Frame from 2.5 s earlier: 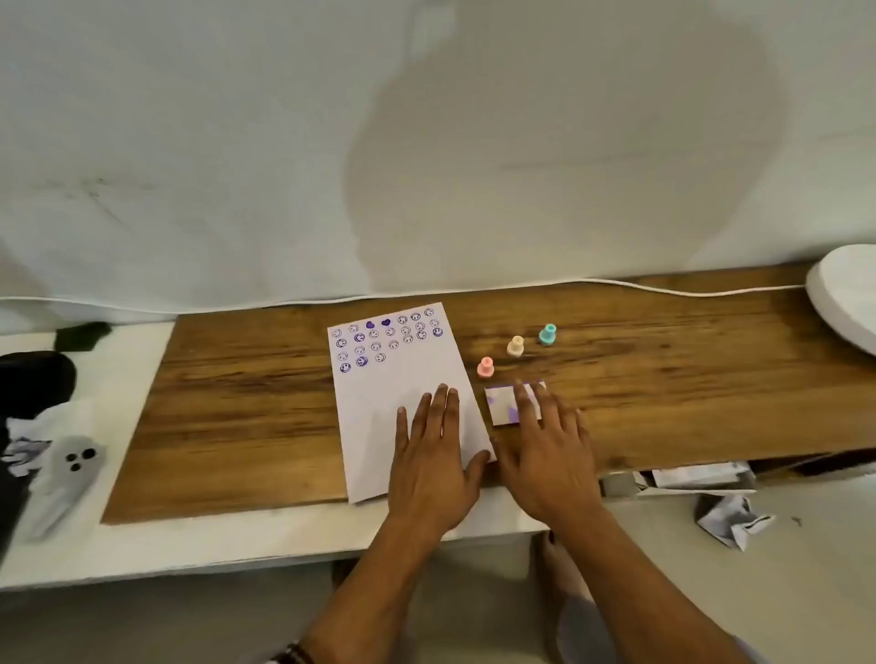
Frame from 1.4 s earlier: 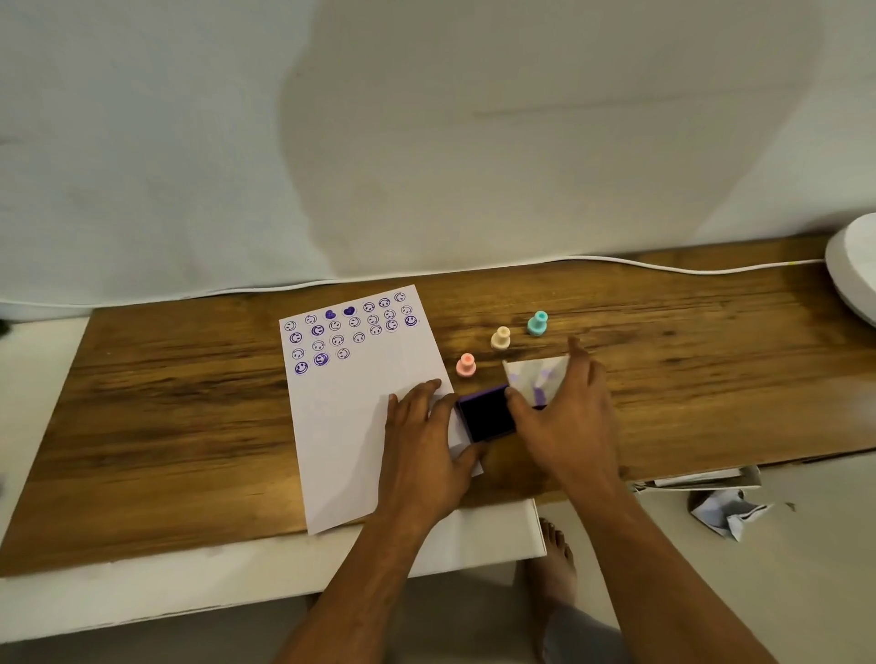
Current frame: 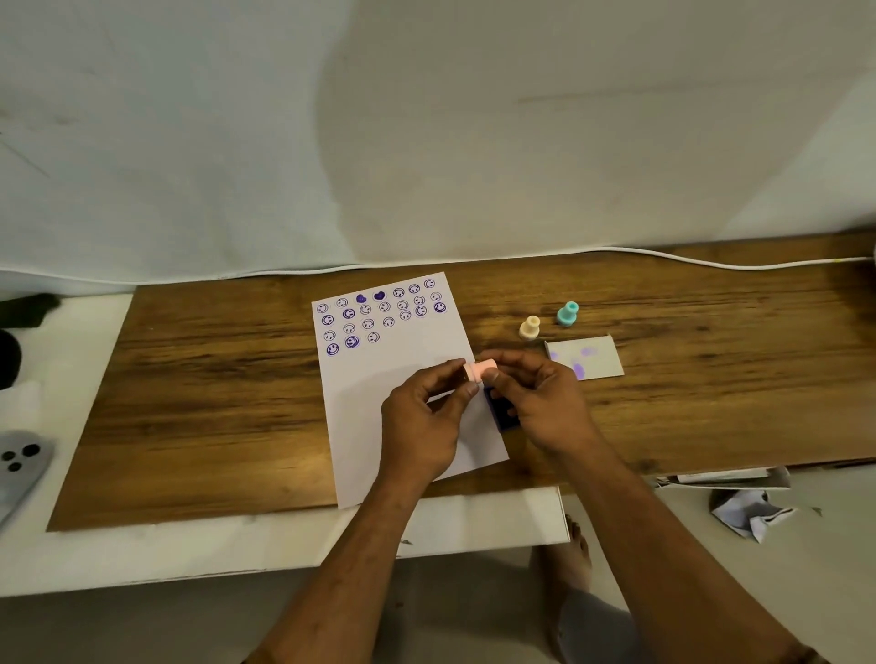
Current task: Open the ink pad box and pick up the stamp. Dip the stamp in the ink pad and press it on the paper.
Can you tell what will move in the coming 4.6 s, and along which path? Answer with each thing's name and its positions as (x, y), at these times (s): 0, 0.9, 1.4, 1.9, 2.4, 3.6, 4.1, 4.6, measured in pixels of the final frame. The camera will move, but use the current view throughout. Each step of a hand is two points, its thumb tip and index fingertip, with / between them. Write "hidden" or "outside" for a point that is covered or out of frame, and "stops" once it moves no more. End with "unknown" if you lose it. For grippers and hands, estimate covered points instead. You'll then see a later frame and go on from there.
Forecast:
pink stamp: (483, 370) (505, 367) (503, 391) (501, 394) (498, 393) (386, 326) stops
small pink stamp cap: (469, 372) (454, 364) (438, 364) (426, 368) (404, 376) hidden hidden hidden
left hand: (474, 385)/(463, 359) (453, 375)/(453, 360) (438, 372)/(434, 360) (428, 375)/(422, 363) (410, 384)/(404, 373) (395, 388)/(391, 387) stops
right hand: (490, 370)/(485, 353) (511, 373)/(509, 348) (512, 404)/(508, 382) (513, 408)/(508, 379) (509, 408)/(505, 383) (397, 326)/(388, 316) (403, 330)/(389, 315) (400, 329)/(379, 299)

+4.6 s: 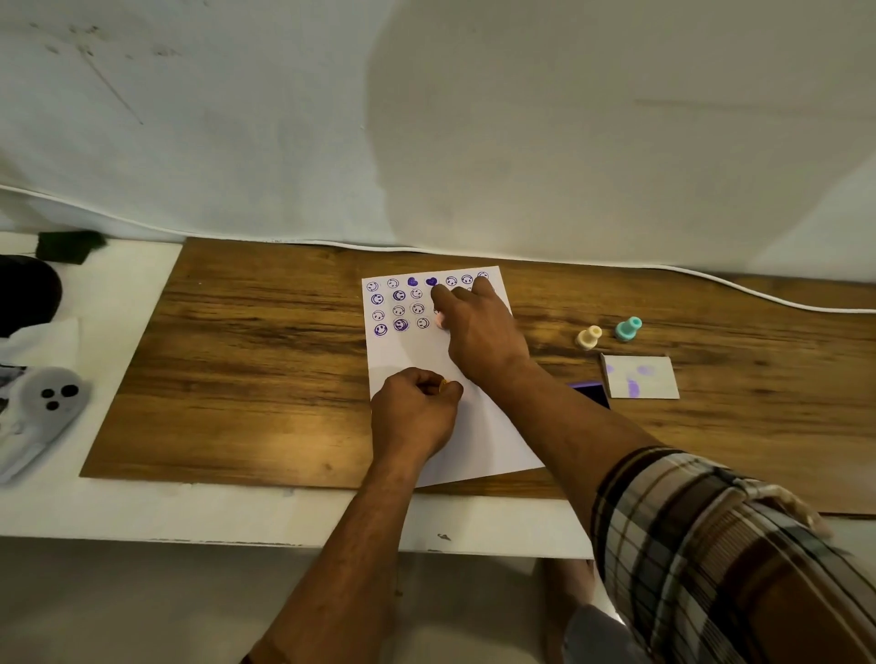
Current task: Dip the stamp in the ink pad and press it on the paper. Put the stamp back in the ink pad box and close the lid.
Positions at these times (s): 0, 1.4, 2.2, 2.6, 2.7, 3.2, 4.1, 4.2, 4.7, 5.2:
pink stamp: (439, 320) (565, 378) (566, 382) (599, 358) (588, 364) (599, 361) stops
dark purple ink pad: (591, 396) (591, 396) (591, 396) (591, 396) (591, 396) (599, 408) (613, 407) (611, 408) (591, 408) (584, 398)
white ink-stained ink pad box: (641, 376) (641, 376) (641, 376) (641, 376) (641, 376) (630, 369) (638, 367) (629, 378) (600, 395) (576, 399)
left hand: (450, 378)/(441, 377) (514, 389)/(517, 368) (519, 388)/(521, 370) (526, 394)/(518, 370) (525, 402)/(518, 375) (553, 430)/(530, 376) (565, 434)/(535, 372) (559, 435)/(536, 371) (560, 439)/(540, 379) (558, 430)/(540, 378)
right hand: (457, 320)/(440, 286) (549, 388)/(554, 367) (545, 388)/(550, 371) (577, 363)/(588, 347) (568, 366)/(580, 354) (597, 357)/(620, 331) (615, 361)/(704, 345) (603, 373)/(693, 356) (574, 396)/(656, 358) (550, 402)/(624, 363)

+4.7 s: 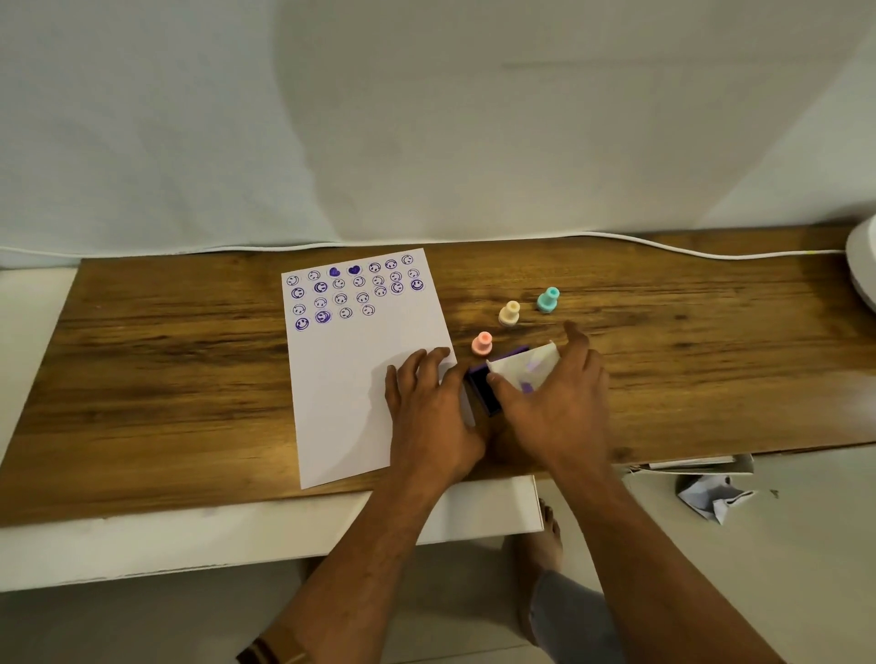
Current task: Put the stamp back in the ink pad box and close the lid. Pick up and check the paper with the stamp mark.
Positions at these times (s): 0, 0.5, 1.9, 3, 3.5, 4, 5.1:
white paper sheet with purple stamp marks: (368, 363) (368, 363) (368, 363) (368, 363) (368, 363) (368, 356) (364, 322)
white ink-stained ink pad box: (526, 370) (503, 376) (509, 369) (538, 361) (546, 366) stops
left hand: (487, 419)/(463, 361) (482, 410)/(462, 361) (493, 398)/(464, 340) (454, 382)/(449, 358) (433, 381)/(427, 356) (375, 374)/(324, 344) (320, 358)/(318, 343)
right hand: (492, 375)/(569, 326) (471, 384)/(541, 335) (521, 362)/(527, 351) (556, 337)/(566, 343) (563, 348)/(587, 348) (417, 399)/(426, 366) (442, 348)/(456, 334)

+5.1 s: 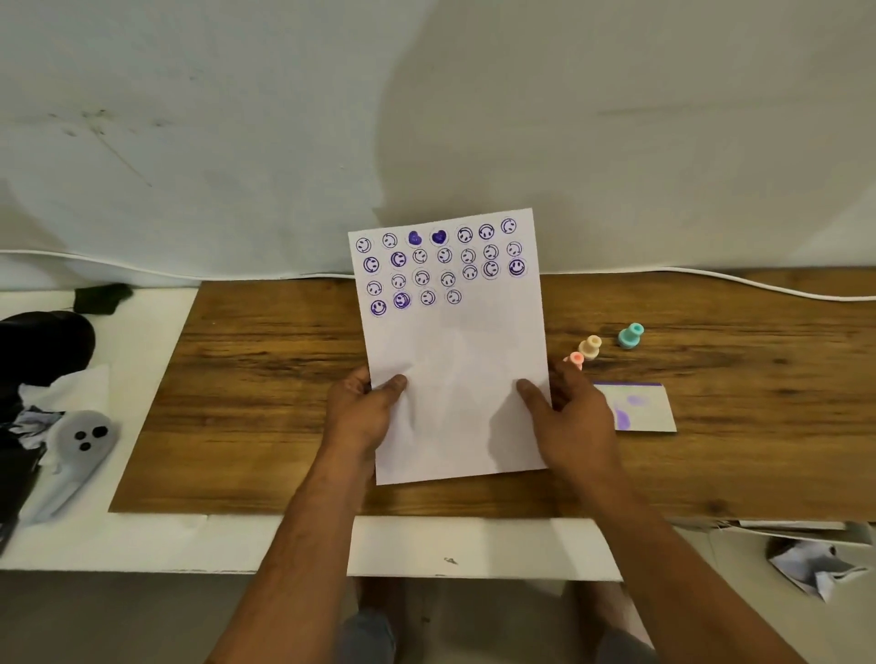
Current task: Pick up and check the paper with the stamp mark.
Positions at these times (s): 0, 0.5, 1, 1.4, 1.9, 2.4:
white paper sheet with purple stamp marks: (450, 349) (463, 350) (463, 350) (464, 355) (459, 386) (460, 391)
left hand: (404, 381)/(402, 367) (408, 381)/(403, 367) (408, 380)/(403, 366) (407, 376)/(401, 365) (417, 399)/(388, 362) (417, 395)/(387, 358)
right hand: (524, 379)/(537, 366) (533, 377)/(538, 373) (533, 377)/(537, 371) (531, 378)/(536, 372) (527, 391)/(536, 383) (500, 389)/(527, 333)

